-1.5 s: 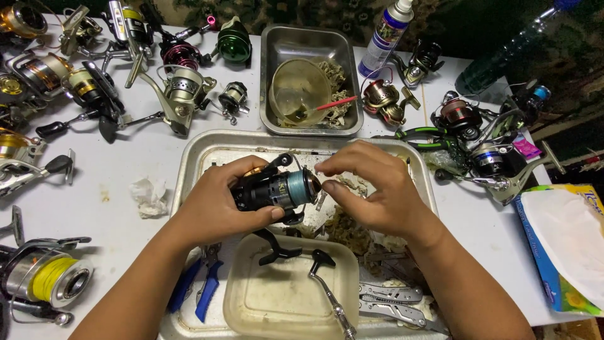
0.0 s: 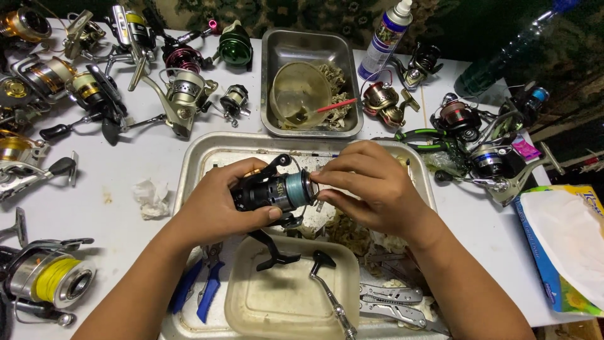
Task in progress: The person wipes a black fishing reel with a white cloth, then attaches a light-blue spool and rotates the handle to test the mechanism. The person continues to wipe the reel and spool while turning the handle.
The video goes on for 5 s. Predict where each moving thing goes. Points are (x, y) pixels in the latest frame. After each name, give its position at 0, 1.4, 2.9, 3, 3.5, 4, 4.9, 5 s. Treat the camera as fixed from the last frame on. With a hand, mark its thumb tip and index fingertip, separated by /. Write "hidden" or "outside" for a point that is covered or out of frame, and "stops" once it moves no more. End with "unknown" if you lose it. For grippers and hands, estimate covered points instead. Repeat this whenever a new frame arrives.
black spinning reel with light-blue line: (271, 194) (273, 193) (303, 128) (318, 133) (339, 165) (375, 172) (371, 166) (369, 168)
left hand: (276, 210)/(277, 182) (285, 211)/(281, 181) (327, 133)/(305, 115) (338, 126)/(319, 117) (353, 165)/(347, 144) (354, 166)/(337, 151) (340, 192)/(344, 135) (340, 186)/(336, 154)
right hand: (314, 189)/(313, 181) (320, 191)/(314, 173) (359, 138)/(353, 127) (378, 138)/(369, 131) (398, 149)/(384, 147) (394, 150)/(392, 132) (392, 144)/(379, 129) (387, 144)/(376, 130)

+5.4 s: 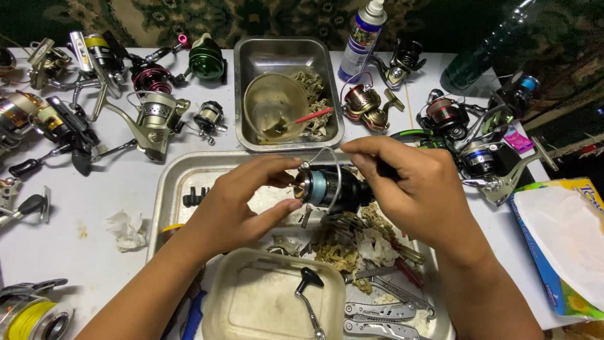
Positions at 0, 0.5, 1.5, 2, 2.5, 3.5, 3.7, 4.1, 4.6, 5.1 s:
black spinning reel with light-blue line: (336, 187) (333, 193) (336, 200) (336, 197) (334, 202) (333, 195) (335, 191) (333, 191) (340, 191) (336, 195)
left hand: (297, 205)/(300, 163) (294, 182)/(282, 207) (288, 199)/(300, 195) (301, 219)/(318, 180) (312, 220)/(303, 191) (311, 223)/(308, 176) (305, 210)/(306, 165) (297, 187)/(288, 201) (295, 200)/(304, 182) (300, 190)/(304, 188)
right hand: (357, 160)/(343, 149) (353, 170)/(335, 157) (354, 166)/(342, 159) (354, 165)/(346, 157) (349, 176)/(337, 163) (353, 168)/(338, 154) (358, 163)/(347, 149) (354, 164)/(344, 152) (363, 157)/(353, 144) (352, 171)/(339, 154)

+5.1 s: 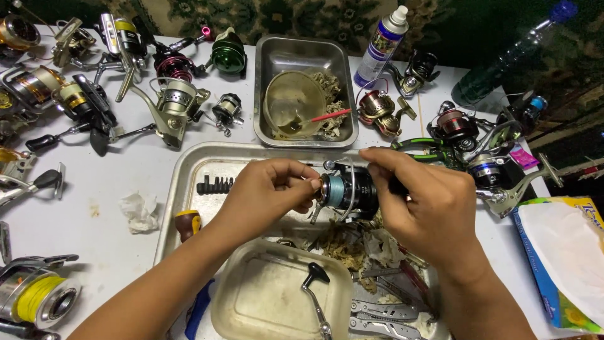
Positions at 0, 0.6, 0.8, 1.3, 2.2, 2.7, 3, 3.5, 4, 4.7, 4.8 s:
left hand: (319, 185)/(322, 184) (316, 208)/(325, 202) (314, 201)/(326, 196) (324, 184)/(318, 193) (317, 195)/(321, 185) (330, 220)/(343, 178) (334, 214)/(337, 173) (328, 220)/(334, 181) (335, 210)/(327, 181) (337, 227)/(337, 182) (337, 226)/(337, 183)
right hand: (374, 169)/(364, 152) (385, 167)/(375, 154) (387, 165)/(379, 153) (390, 164)/(383, 150) (392, 164)/(380, 148) (392, 167)/(380, 148) (379, 174)/(367, 157) (386, 165)/(375, 149) (382, 177)/(366, 164) (391, 164)/(376, 149) (390, 164)/(378, 150)

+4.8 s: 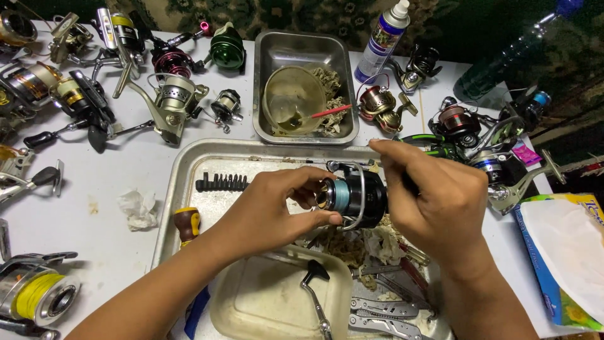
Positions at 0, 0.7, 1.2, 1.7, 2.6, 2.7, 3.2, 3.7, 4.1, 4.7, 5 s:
left hand: (336, 223)/(336, 180) (318, 196)/(309, 201) (317, 188)/(306, 211) (326, 221)/(343, 187) (336, 218)/(337, 175) (337, 230)/(339, 172) (329, 205)/(325, 194) (327, 216)/(342, 177) (340, 236)/(333, 175) (339, 234)/(334, 180) (331, 230)/(351, 175)
right hand: (390, 161)/(378, 146) (397, 163)/(383, 147) (395, 164)/(380, 151) (402, 164)/(385, 144) (396, 158)/(384, 142) (404, 157)/(392, 140) (399, 155)/(391, 140) (400, 156)/(391, 141) (399, 160)/(387, 144) (397, 159)/(385, 144) (398, 141)/(388, 129)

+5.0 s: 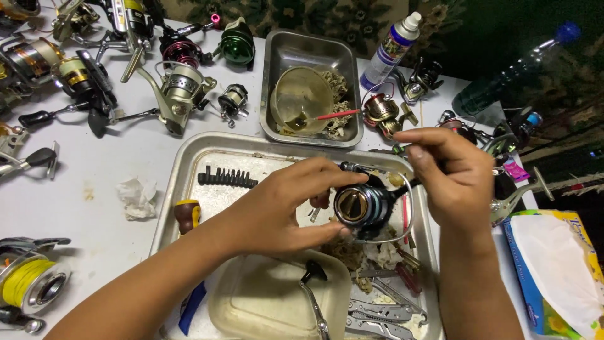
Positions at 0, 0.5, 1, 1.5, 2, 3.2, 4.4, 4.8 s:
black spinning reel with light-blue line: (370, 205) (357, 204) (353, 193) (371, 197) (372, 200) (381, 203) (351, 198) (338, 178)
left hand: (342, 230)/(366, 177) (355, 236)/(338, 192) (316, 199)/(349, 187) (336, 225)/(351, 181) (339, 225)/(349, 184) (336, 215)/(357, 196) (317, 194)/(330, 165) (315, 170)/(325, 137)
right hand: (409, 148)/(401, 136) (386, 145)/(377, 136) (386, 153)/(375, 142) (400, 164)/(387, 146) (404, 167)/(389, 149) (405, 166)/(396, 147) (381, 192)/(377, 193) (379, 181)/(385, 209)

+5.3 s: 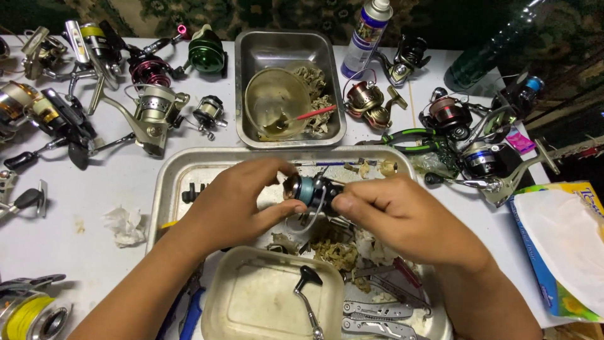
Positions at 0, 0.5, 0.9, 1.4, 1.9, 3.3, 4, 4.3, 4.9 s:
black spinning reel with light-blue line: (319, 195) (325, 195) (322, 203) (325, 203) (326, 199) (295, 167) (209, 120) (226, 123) (242, 134)
left hand: (303, 209)/(294, 179) (294, 210)/(312, 174) (306, 219)/(297, 189) (302, 222)/(309, 181) (299, 215)/(312, 179) (298, 212)/(297, 164) (234, 142)/(219, 119) (238, 149)/(236, 122) (209, 137)/(265, 125)
right hand: (337, 205)/(374, 228) (344, 204)/(384, 226) (337, 221)/(375, 244) (344, 212)/(382, 235) (348, 205)/(383, 231) (380, 136)/(384, 180) (331, 182)/(319, 178) (319, 160)/(308, 140) (300, 132)/(290, 123)

